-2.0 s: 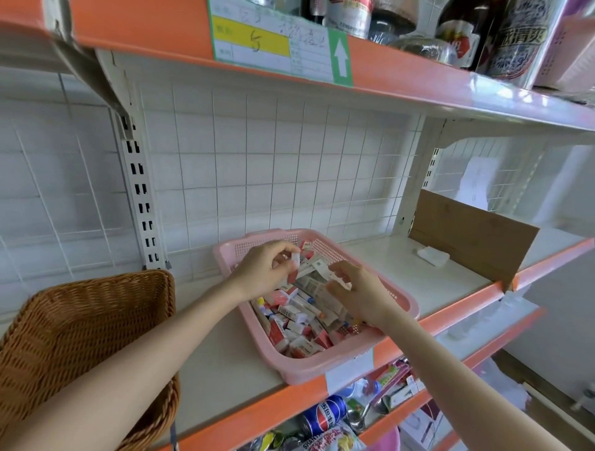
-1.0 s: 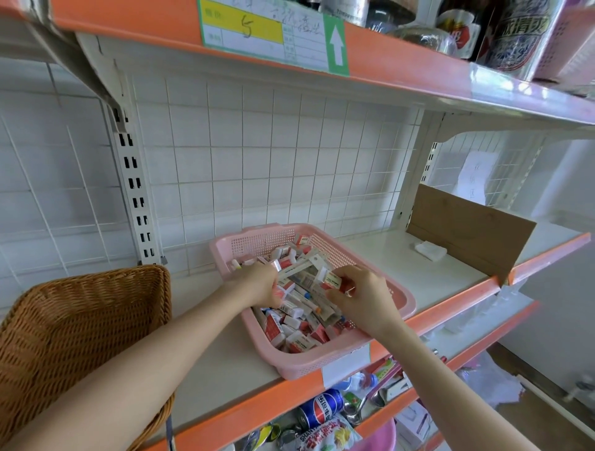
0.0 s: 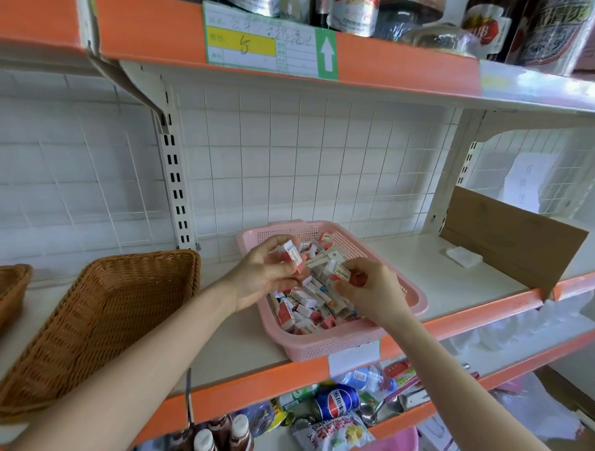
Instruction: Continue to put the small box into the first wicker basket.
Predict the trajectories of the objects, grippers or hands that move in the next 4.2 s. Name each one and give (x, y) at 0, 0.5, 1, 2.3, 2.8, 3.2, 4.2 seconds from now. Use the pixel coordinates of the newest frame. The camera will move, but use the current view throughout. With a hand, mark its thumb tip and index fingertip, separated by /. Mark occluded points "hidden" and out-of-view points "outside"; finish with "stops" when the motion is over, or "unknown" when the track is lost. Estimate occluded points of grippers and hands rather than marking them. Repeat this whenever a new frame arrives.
small red and white box: (295, 258) (199, 296) outside outside outside outside outside
small red and white box: (342, 273) (259, 284) outside outside outside outside outside
left hand: (298, 269)/(303, 243) (210, 312)/(199, 288) outside outside outside outside outside
right hand: (339, 279)/(342, 276) (261, 290)/(256, 274) outside outside outside outside outside

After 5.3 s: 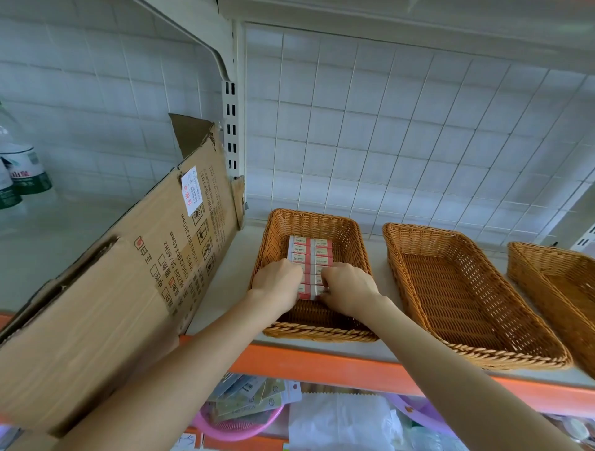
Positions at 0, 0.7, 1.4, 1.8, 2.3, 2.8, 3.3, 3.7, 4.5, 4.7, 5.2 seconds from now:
left hand: (286, 284)/(288, 286) (398, 295)/(381, 268) outside outside outside outside outside outside outside outside outside
right hand: (322, 286)/(324, 283) (416, 297)/(429, 272) outside outside outside outside outside outside outside outside outside

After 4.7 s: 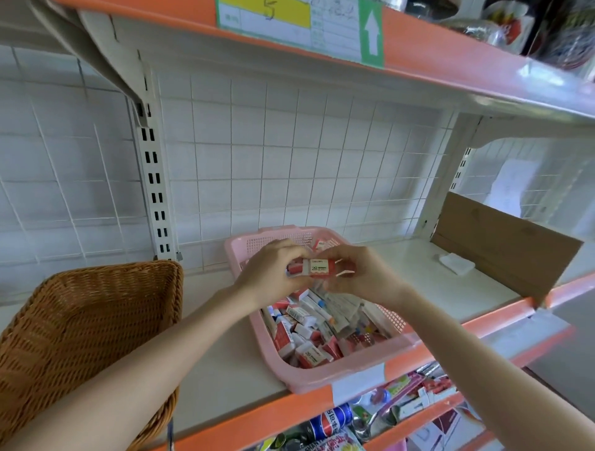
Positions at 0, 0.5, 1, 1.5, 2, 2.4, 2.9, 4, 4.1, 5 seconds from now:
small red and white box: (319, 267) (366, 284) (368, 283) (369, 283) (364, 274) (304, 285) outside hidden hidden outside
small red and white box: hidden hidden (317, 281) (320, 276) (319, 275) (246, 306) outside hidden hidden hidden
left hand: (315, 276)/(315, 250) (304, 289)/(318, 281) (317, 286)/(323, 276) (324, 268)/(323, 275) (318, 283)/(319, 272) (258, 312)/(256, 281) outside unknown
right hand: (321, 286)/(313, 264) (356, 286)/(357, 287) (356, 286)/(353, 281) (358, 288)/(356, 287) (349, 283)/(348, 267) (291, 299)/(287, 272) outside unknown

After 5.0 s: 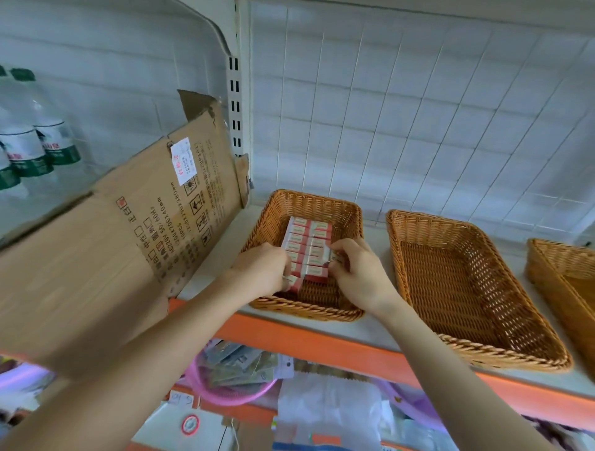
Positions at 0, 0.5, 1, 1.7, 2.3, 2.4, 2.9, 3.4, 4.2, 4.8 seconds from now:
small red and white box: (335, 257) (327, 257) (325, 258) (307, 283) (310, 282) (310, 283) (310, 282) (310, 282) hidden hidden
left hand: (291, 283)/(288, 272) (282, 276)/(276, 275) (286, 276)/(278, 275) (282, 275)/(276, 276) (281, 275)/(275, 275) (279, 275)/(274, 276) (293, 256)/(283, 261) (414, 293)/(403, 271) outside outside
right hand: (333, 261)/(330, 245) (325, 260)/(325, 243) (324, 261)/(323, 244) (309, 281)/(308, 272) (309, 283)/(315, 273) (310, 284)/(315, 272) (331, 251)/(334, 241) (443, 306)/(458, 281) outside outside

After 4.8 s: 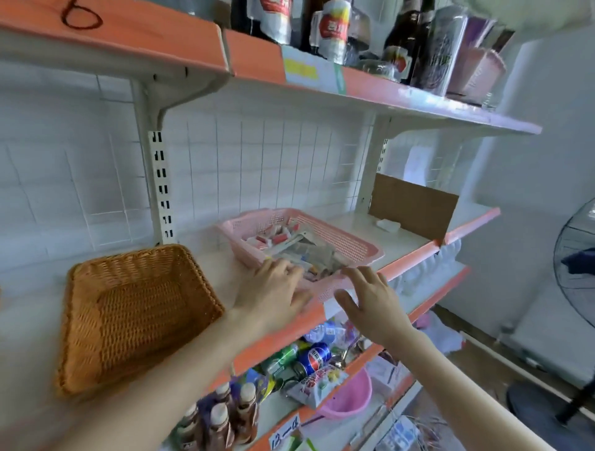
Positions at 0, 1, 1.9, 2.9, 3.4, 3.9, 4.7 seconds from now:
small red and white box: hidden hidden (317, 226) (329, 238) stops
small red and white box: hidden (309, 286) (309, 286) (306, 288) (313, 281) (314, 277) (295, 250)
left hand: (312, 284)/(305, 263) (300, 245)/(294, 239) (294, 246)/(292, 248) (301, 290)/(305, 286) (308, 282)/(308, 277) (309, 283)/(310, 278) (299, 258)/(290, 241)
right hand: (335, 287)/(340, 268) (314, 266)/(317, 270) (324, 237)/(316, 220) (336, 250)/(324, 233) (336, 250)/(326, 235) (334, 251)/(324, 235) (323, 241)/(317, 236)

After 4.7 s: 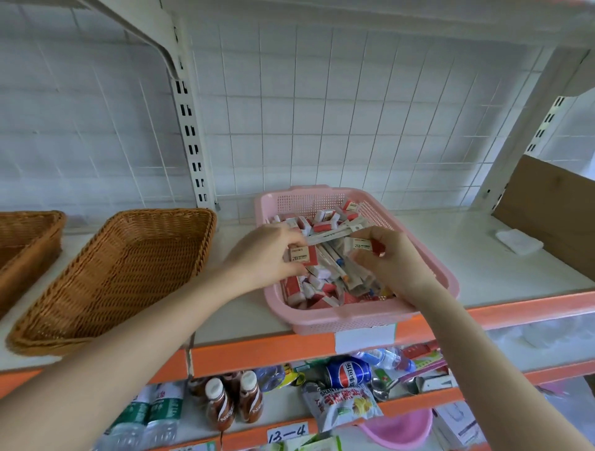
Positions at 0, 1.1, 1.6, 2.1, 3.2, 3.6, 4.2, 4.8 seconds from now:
small red and white box: (361, 245) outside outside outside outside outside outside outside
small red and white box: (302, 254) outside outside outside outside outside outside outside
left hand: (307, 266)/(309, 238) outside outside outside outside outside outside outside
right hand: (352, 251)/(346, 242) outside outside outside outside outside outside outside

